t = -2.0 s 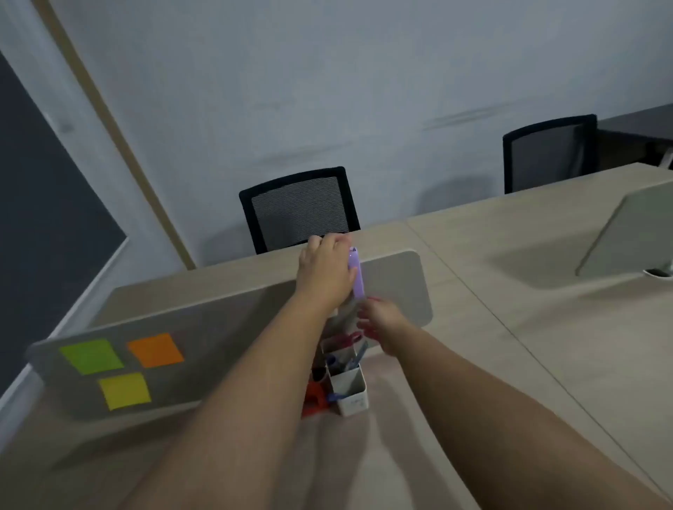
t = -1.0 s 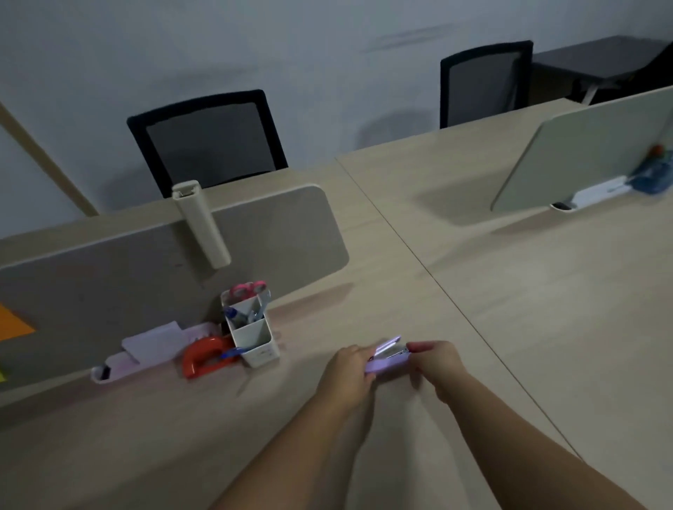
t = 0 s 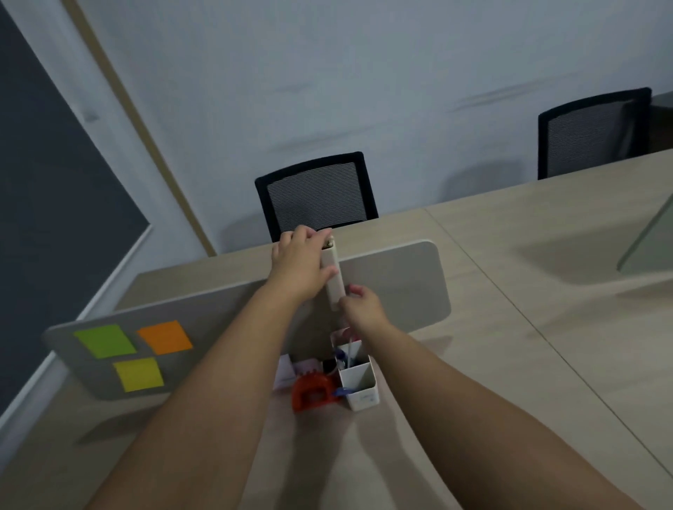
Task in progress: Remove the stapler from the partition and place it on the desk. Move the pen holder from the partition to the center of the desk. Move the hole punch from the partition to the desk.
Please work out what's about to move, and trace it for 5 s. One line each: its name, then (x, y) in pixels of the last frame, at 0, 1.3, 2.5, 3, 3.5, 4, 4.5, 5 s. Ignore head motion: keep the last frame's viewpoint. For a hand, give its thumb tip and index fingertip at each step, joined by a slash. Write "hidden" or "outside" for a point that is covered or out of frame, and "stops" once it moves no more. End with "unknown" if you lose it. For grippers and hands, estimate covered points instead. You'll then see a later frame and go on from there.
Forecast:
cream white stapler: (333, 273) outside (544, 499) stops
white pen holder with pens: (356, 373) (356, 373) (372, 361) (576, 399) (597, 423) (603, 427) stops
red hole punch: (313, 392) (313, 392) (313, 392) (313, 392) (313, 392) (316, 391) (332, 387) (457, 395)
left hand: (336, 265)/(327, 227) outside/(505, 487) (346, 351)/(371, 357) (578, 389)/(585, 395) (605, 424)/(587, 413) (333, 394)/(329, 382) (327, 411)/(326, 388) (441, 385)/(450, 392)
right hand: (340, 304)/(345, 290) outside/(597, 493) (379, 375)/(365, 361) (613, 402)/(593, 399) (646, 435)/(628, 411) (409, 379)/(400, 357) (346, 395)/(339, 382) (478, 383)/(470, 388)

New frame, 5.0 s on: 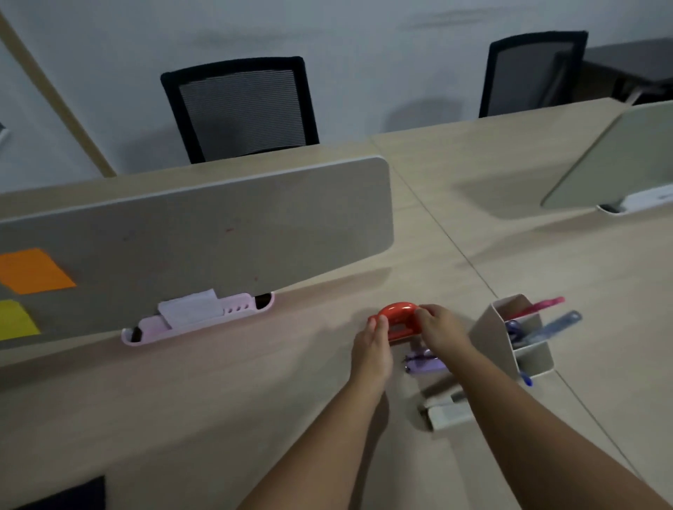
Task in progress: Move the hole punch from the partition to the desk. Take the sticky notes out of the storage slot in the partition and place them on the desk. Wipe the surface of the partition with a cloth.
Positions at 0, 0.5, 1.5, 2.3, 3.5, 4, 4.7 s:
white note paper stack: (190, 310) (190, 310) (197, 314) (368, 415) (374, 412) stops
black cloth: (71, 497) (71, 497) (71, 497) (71, 497) outside (144, 335) (223, 293)
left hand: (383, 313)/(390, 320) (340, 324)/(338, 324) (169, 326)/(166, 322) (342, 428)/(340, 431) outside (106, 451)/(125, 427) (153, 409)/(127, 386)
right hand: (418, 309)/(409, 315) (395, 309)/(390, 297) (218, 316)/(214, 308) (392, 397)/(395, 401) outside (44, 329)/(15, 325) (207, 308)/(170, 301)

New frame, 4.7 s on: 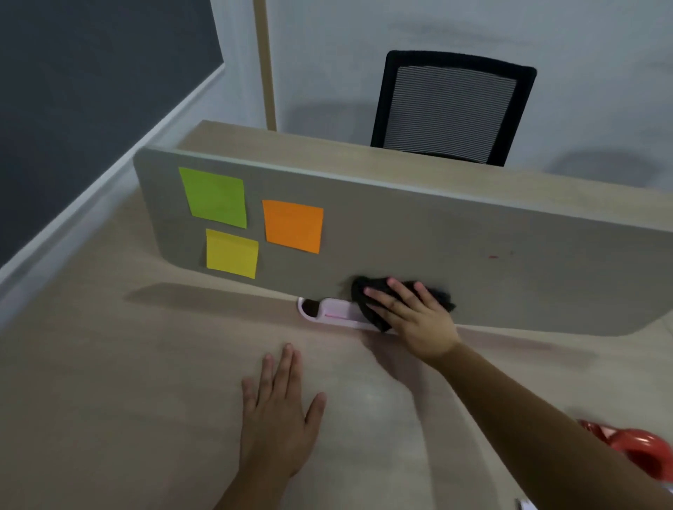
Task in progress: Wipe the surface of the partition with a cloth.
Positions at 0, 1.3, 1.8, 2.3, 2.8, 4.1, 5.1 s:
black cloth: (394, 299) (532, 311) (593, 318) (588, 315) (494, 304) (400, 311) outside
left hand: (318, 397)/(294, 357) (393, 385)/(369, 350) (396, 383)/(372, 346) (396, 383)/(370, 347) (402, 384)/(377, 346) (344, 370)/(342, 354) (201, 462)/(235, 447)
right hand: (395, 316)/(371, 295) (535, 329)/(510, 312) (595, 332)/(558, 320) (595, 326)/(556, 311) (495, 317)/(466, 302) (391, 334)/(377, 320) (274, 474)/(256, 469)

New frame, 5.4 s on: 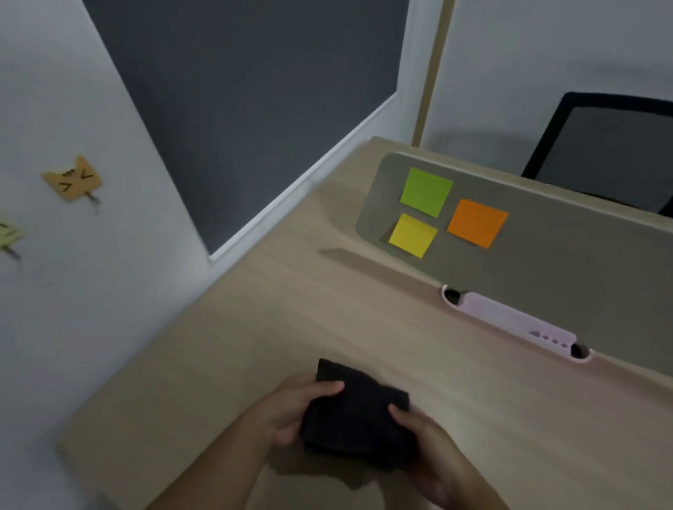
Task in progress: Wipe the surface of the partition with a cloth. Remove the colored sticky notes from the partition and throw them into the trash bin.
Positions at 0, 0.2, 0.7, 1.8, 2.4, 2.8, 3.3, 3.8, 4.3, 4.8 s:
black cloth: (357, 415) (368, 377) (352, 405) (340, 419) (352, 397) stops
green sticky note: (426, 192) (426, 192) (426, 192) (426, 192) (426, 192) (426, 192) (428, 186) (431, 199) (402, 268) (298, 439)
yellow sticky note: (412, 236) (412, 236) (412, 236) (412, 236) (411, 238) (411, 239) (419, 206) (412, 217) (392, 285) (299, 467)
orange sticky note: (477, 223) (477, 223) (477, 223) (477, 223) (477, 223) (473, 225) (480, 246) (464, 241) (423, 308) (346, 479)
left hand: (349, 394)/(352, 389) (345, 358)/(345, 334) (325, 409)/(304, 384) (359, 406)/(351, 380) (408, 237)/(389, 226) (407, 227)/(401, 236) (423, 198)/(408, 203) (416, 207)/(402, 200) (417, 289)/(395, 277) (310, 458)/(302, 461)
right hand: (381, 414)/(370, 396) (392, 375)/(400, 350) (373, 426)/(377, 400) (375, 425)/(376, 381) (486, 244)/(498, 237) (487, 216)/(488, 227) (494, 242)/(494, 246) (479, 235)/(485, 245) (416, 289)/(439, 297) (336, 438)/(339, 438)

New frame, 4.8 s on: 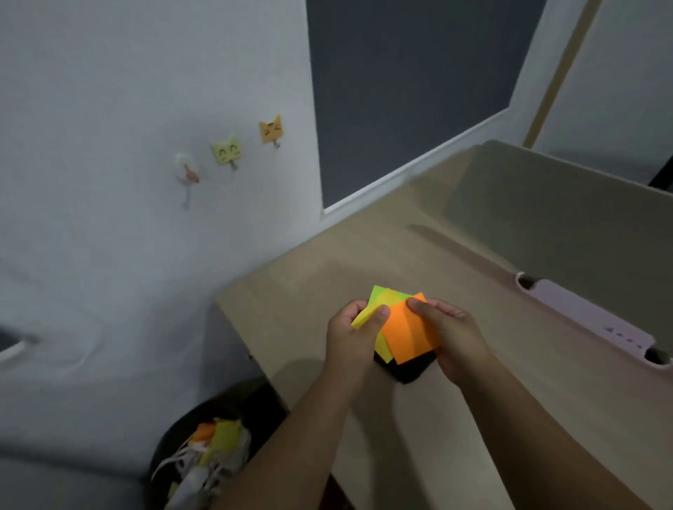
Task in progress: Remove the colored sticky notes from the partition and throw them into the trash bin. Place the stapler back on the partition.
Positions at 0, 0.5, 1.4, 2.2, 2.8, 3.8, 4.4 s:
green sticky note: (383, 294) (171, 450) hidden hidden hidden hidden hidden
yellow sticky note: (379, 314) (174, 467) (153, 460) hidden hidden hidden hidden
orange sticky note: (409, 329) (205, 459) (146, 444) hidden hidden hidden hidden
left hand: (388, 308)/(381, 314) (180, 452)/(167, 453) (168, 494)/(157, 496) (309, 344)/(319, 337) outside outside outside
right hand: (408, 301)/(409, 305) (207, 455)/(216, 427) (185, 447)/(194, 441) (362, 363)/(358, 353) outside outside outside

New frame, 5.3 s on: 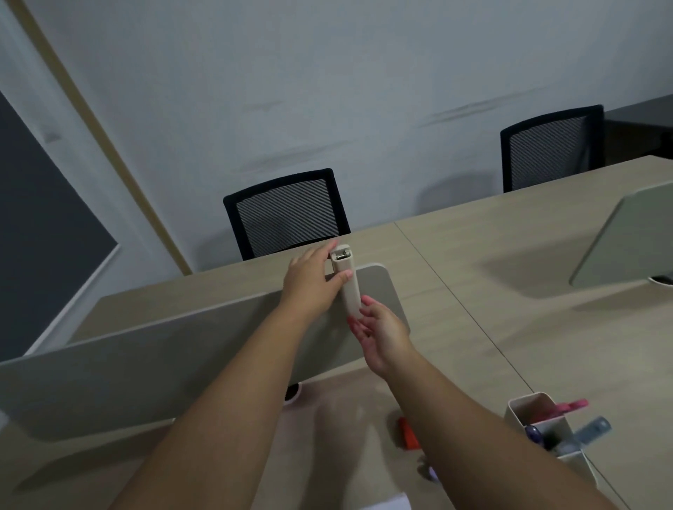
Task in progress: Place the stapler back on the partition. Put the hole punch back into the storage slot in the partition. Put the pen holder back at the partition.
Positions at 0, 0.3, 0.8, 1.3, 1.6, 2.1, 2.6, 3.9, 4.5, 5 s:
purple stapler: (432, 473) (432, 473) (432, 473) (432, 473) (432, 473) (432, 473) (453, 468) (313, 287) stops
red hole punch: (408, 432) (408, 432) (424, 426) (391, 417) (321, 431) (273, 417) (279, 419) stops
left hand: (349, 268)/(334, 237) (349, 283)/(322, 249) (420, 441)/(413, 431) (384, 427)/(378, 426) (310, 438)/(308, 440) (264, 427)/(248, 423) (442, 499)/(419, 458) (313, 284)/(304, 252) (418, 447)/(403, 424) (520, 478)/(561, 477)
right hand: (362, 310)/(359, 297) (379, 319)/(374, 308) (446, 412)/(442, 407) (404, 411)/(399, 397) (340, 428)/(333, 413) (290, 413)/(291, 404) (464, 477)/(473, 450) (317, 317)/(321, 299) (460, 491)/(449, 480) (607, 465)/(581, 448)

